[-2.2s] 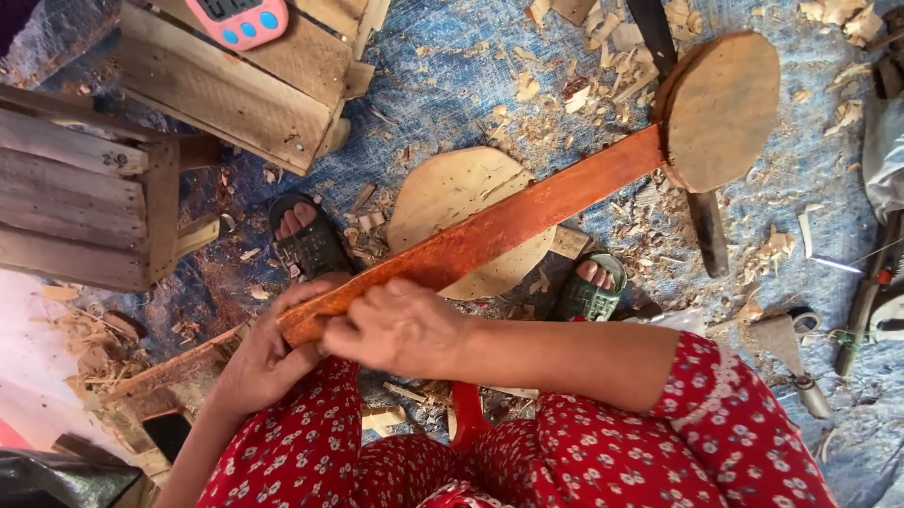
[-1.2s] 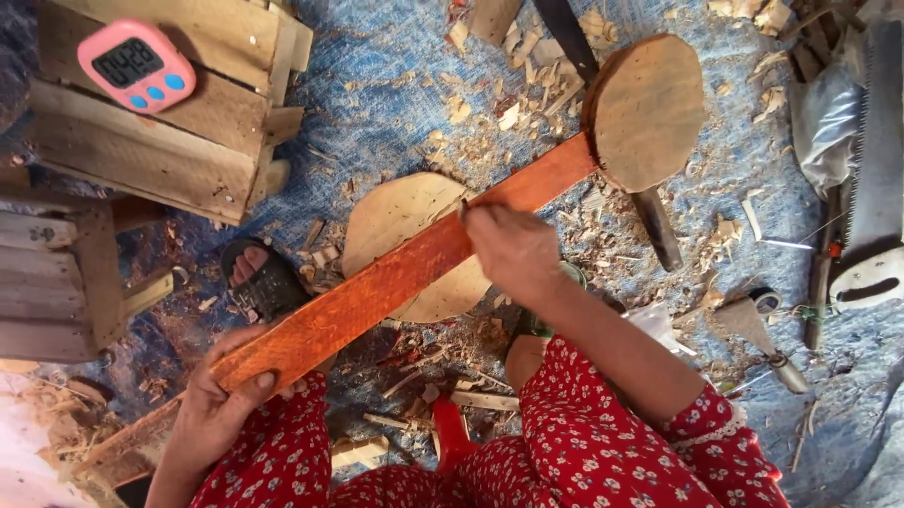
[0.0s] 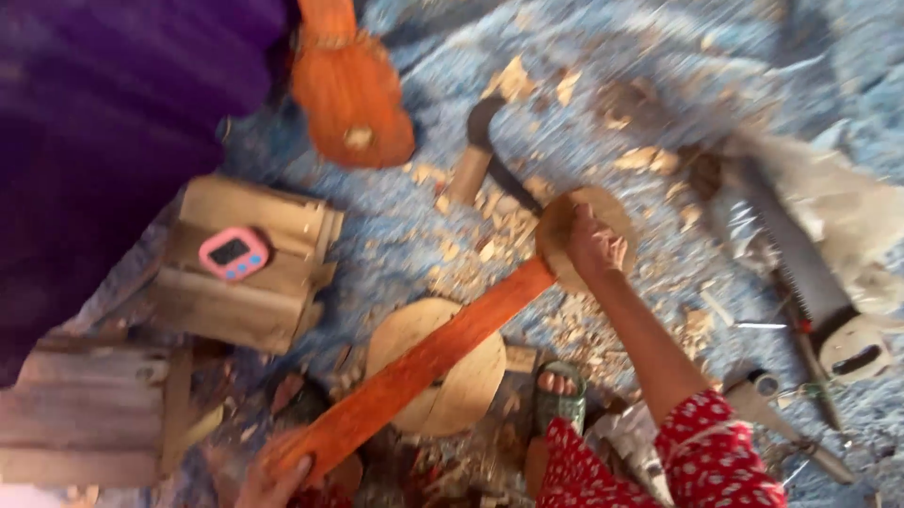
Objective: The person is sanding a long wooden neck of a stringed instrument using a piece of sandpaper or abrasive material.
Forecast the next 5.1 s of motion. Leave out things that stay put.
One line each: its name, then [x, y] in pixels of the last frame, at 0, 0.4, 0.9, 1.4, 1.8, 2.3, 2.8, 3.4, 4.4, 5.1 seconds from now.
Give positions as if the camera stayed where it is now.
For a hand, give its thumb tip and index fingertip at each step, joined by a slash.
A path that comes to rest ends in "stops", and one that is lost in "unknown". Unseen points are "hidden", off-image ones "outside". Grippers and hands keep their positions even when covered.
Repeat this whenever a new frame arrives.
small piece of sandpaper: hidden [611, 195] [607, 185] [558, 186] [625, 208] [632, 222] [639, 237] [634, 260] hidden hidden
left hand: [305, 456]/[305, 427] [301, 465]/[304, 437] [299, 468]/[300, 443] [294, 470]/[296, 445] [298, 468]/[298, 442] [297, 469]/[294, 444] [293, 468]/[293, 440] [294, 472]/[297, 442] stops
right hand: [578, 218]/[577, 230] [612, 208]/[612, 205] [606, 195]/[607, 193] [567, 186]/[560, 189] [628, 222]/[628, 211] [628, 240]/[628, 241] [646, 245]/[641, 247] [642, 264]/[634, 268] [603, 277]/[607, 269] [574, 240]/[587, 235]

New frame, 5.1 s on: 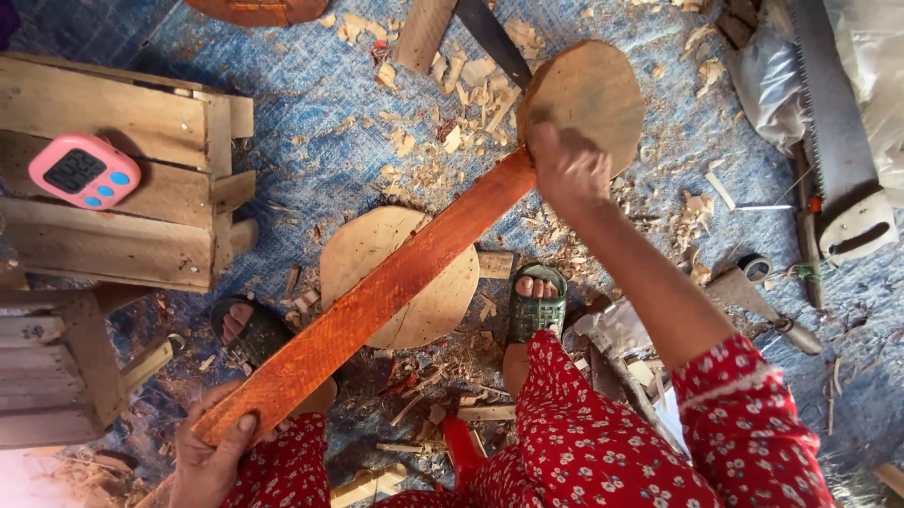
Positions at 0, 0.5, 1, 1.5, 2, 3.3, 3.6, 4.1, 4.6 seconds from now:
small piece of sandpaper: hidden hidden [527, 155] [530, 168] [533, 183] [462, 243] [534, 183] [487, 187] [451, 229]
left hand: [251, 414]/[248, 385] [258, 420]/[259, 389] [269, 423]/[271, 385] [278, 430]/[282, 392] [276, 429]/[280, 393] [266, 416]/[265, 381] [264, 414]/[261, 372] [272, 420]/[275, 374] [276, 423]/[274, 376]
right hand: [559, 116]/[575, 108] [539, 86]/[542, 107] [531, 162]/[534, 166] [510, 209]/[491, 181] [528, 189]/[524, 174] [482, 232]/[481, 251] [537, 202]/[539, 193] [488, 208]/[496, 210] [434, 249]/[451, 258]

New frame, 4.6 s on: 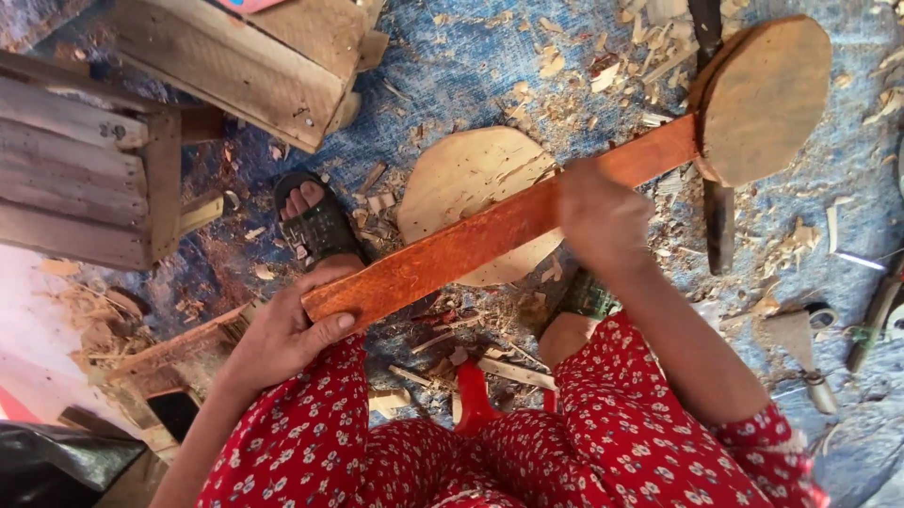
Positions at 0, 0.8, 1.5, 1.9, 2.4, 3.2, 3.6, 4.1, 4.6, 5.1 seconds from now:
wooden instrument with long orange neck and round body: [565, 198] [566, 198] [557, 197] [586, 184] [572, 192] [563, 196] [568, 192] [571, 195] [614, 184] [621, 177]
small piece of sandpaper: [580, 176] [493, 230] [618, 148] hidden hidden hidden hidden hidden hidden [625, 175]
left hand: [352, 315]/[352, 267] [365, 321]/[364, 262] [344, 321]/[359, 278] [354, 322]/[363, 271] [354, 317]/[358, 267] [346, 317]/[349, 274] [349, 322]/[356, 276] [354, 312]/[358, 290] [403, 288]/[401, 262] [413, 290]/[416, 233]
right hand: [556, 191]/[567, 207] [503, 245]/[484, 217] [618, 155]/[614, 158] [494, 218]/[491, 216] [477, 238]/[462, 190] [570, 188]/[556, 121] [532, 197]/[507, 150] [542, 166]/[512, 153] [498, 208]/[467, 187] [658, 119]/[649, 103]

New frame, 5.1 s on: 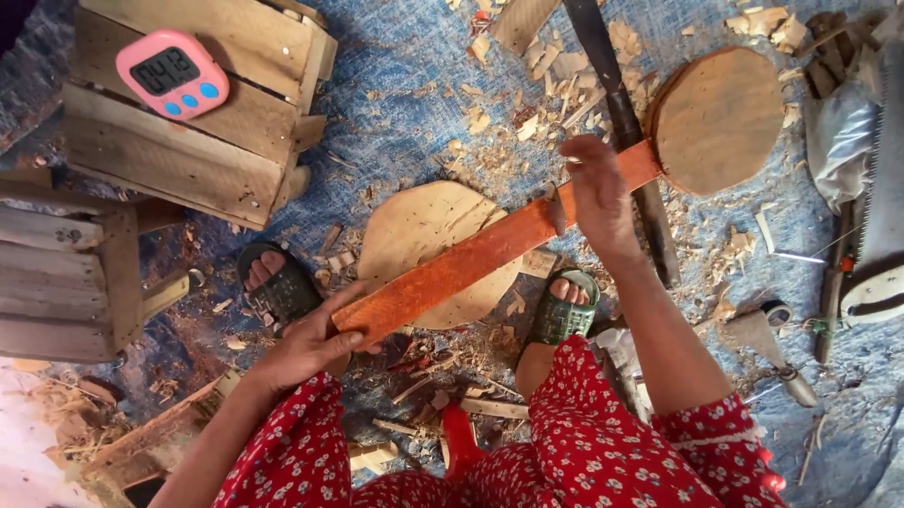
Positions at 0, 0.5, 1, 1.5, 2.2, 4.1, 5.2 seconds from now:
left hand: [374, 343]/[374, 287] [363, 344]/[369, 289] [360, 349]/[368, 294] [354, 340]/[365, 289] [362, 327]/[374, 304] [354, 328]/[359, 306] [352, 334]/[360, 317]
right hand: [575, 159]/[564, 146] [542, 215]/[552, 208] [560, 207]/[562, 222] [376, 324]/[370, 333] [498, 244]/[493, 246] [681, 99]/[688, 70] [703, 176]/[692, 174]

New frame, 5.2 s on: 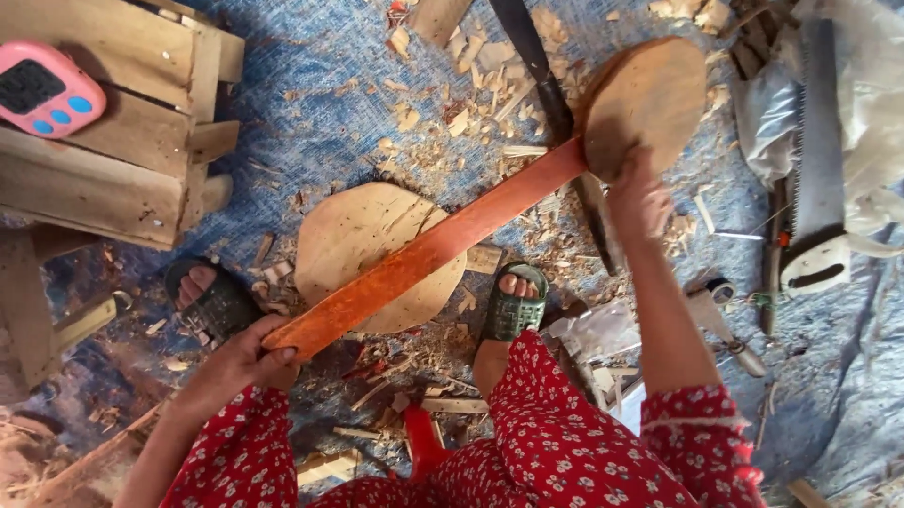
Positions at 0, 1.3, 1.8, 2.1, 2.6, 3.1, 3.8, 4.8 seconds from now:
wooden instrument with long orange neck and round body: [492, 212] [495, 206] [493, 206] [486, 203] [486, 196] [478, 203] [477, 205] [460, 206]
left hand: [294, 351]/[304, 332] [293, 361]/[302, 329] [290, 357]/[300, 331] [287, 345]/[291, 311] [281, 339]/[280, 301] [276, 337]/[277, 307] [277, 342]/[282, 319] [264, 341]/[269, 310]
right hand: [640, 162]/[631, 160] [596, 81]/[606, 69] [642, 149]/[647, 135] [577, 180]/[595, 172] [639, 158]/[636, 152] [679, 105]/[691, 96] [678, 88]/[684, 58] [703, 145]/[699, 137]

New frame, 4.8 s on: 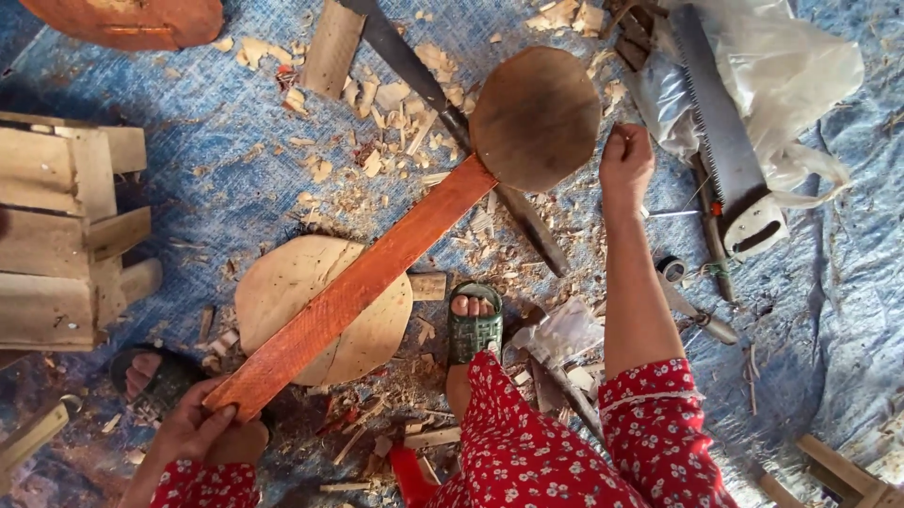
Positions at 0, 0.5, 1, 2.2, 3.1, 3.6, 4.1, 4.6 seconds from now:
wooden instrument with long orange neck and round body: [412, 234] [421, 228] [424, 227] stops
left hand: [231, 408]/[233, 374] [234, 407]/[237, 375] [238, 406]/[241, 377] [243, 403]/[243, 380] [247, 410]/[249, 385] stops
right hand: [618, 139]/[614, 132] [592, 156]/[590, 116] [609, 142]/[601, 135] [539, 156]/[545, 156] [595, 119]/[599, 112] [530, 138]/[519, 107] [571, 77]/[563, 53] [588, 143]/[589, 142]

